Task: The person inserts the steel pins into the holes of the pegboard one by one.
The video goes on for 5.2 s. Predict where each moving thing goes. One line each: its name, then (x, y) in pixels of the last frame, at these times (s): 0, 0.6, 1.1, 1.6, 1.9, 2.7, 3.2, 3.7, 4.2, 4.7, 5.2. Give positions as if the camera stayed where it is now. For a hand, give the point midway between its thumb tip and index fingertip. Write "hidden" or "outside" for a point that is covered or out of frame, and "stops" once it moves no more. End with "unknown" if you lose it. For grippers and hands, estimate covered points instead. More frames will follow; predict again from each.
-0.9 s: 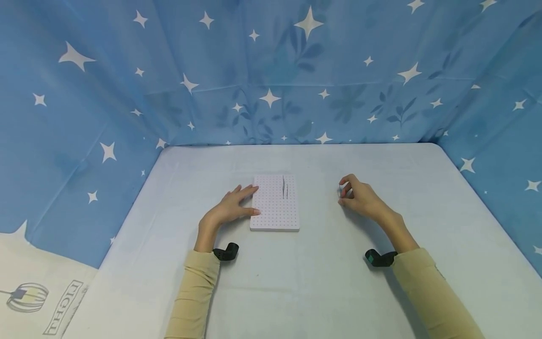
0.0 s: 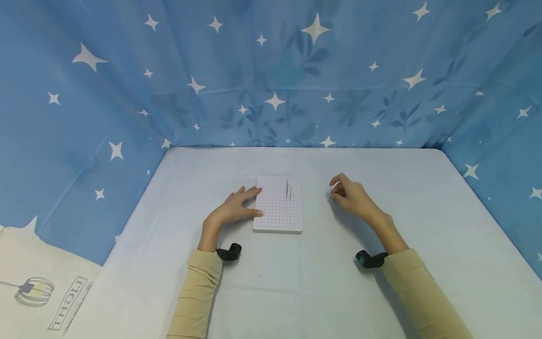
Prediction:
thin steel pin: (333, 191) (322, 191) (319, 190) (315, 190) (311, 190) (301, 188) (295, 188) (291, 188) stops
right hand: (336, 190) (327, 189) (321, 187) (317, 185) (313, 187) (305, 186) (300, 185) (297, 185) (295, 185) stops

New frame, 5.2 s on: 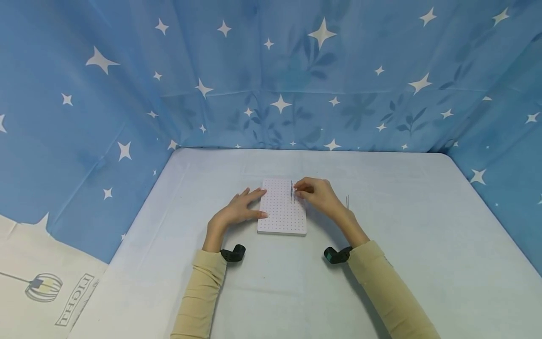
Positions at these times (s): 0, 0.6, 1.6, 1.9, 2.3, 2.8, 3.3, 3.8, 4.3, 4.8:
right hand: (300, 192) (311, 195) (324, 198) (327, 199) (336, 199) (346, 201) (353, 202) (352, 203) (352, 205) (355, 201)

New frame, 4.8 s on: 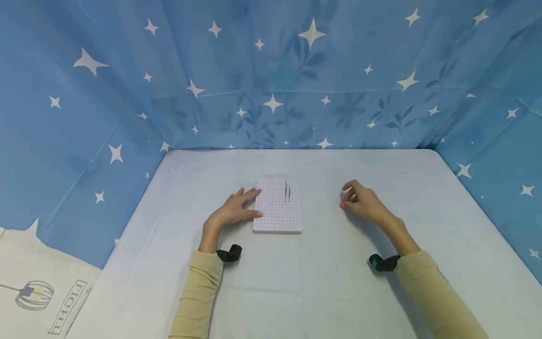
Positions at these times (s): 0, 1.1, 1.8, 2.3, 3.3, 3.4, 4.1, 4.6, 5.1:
thin steel pin: (344, 196) (335, 194) (321, 195) (316, 192) (302, 188) (300, 188) (292, 186) (290, 189) (290, 191)
right hand: (347, 198) (338, 196) (325, 194) (320, 193) (307, 186) (306, 185) (298, 182) (294, 184) (297, 187)

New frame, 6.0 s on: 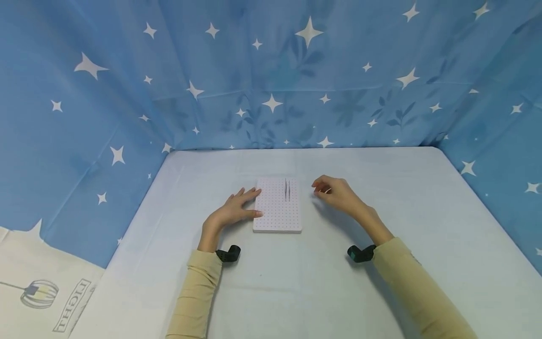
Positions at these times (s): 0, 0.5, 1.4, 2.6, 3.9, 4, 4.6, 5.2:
thin steel pin: (340, 196) (340, 196) (340, 196) (342, 198) (332, 192) (331, 192) (317, 191) (307, 188)
right hand: (319, 190) (329, 194) (343, 199) (347, 200) (337, 192) (335, 192) (321, 192) (311, 186)

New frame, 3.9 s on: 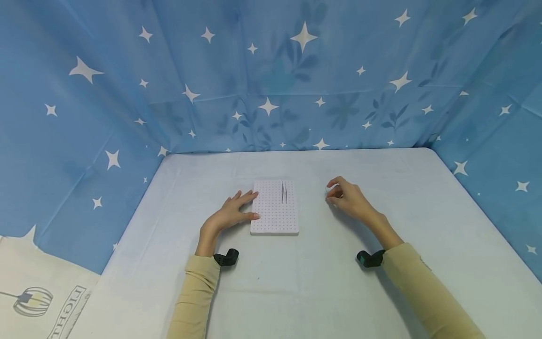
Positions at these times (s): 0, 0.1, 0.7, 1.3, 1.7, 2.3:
thin steel pin: (329, 193) (327, 193) (314, 193) (303, 190) (295, 189) (288, 188)
right hand: (333, 193) (331, 193) (317, 193) (308, 188) (300, 186) (294, 185)

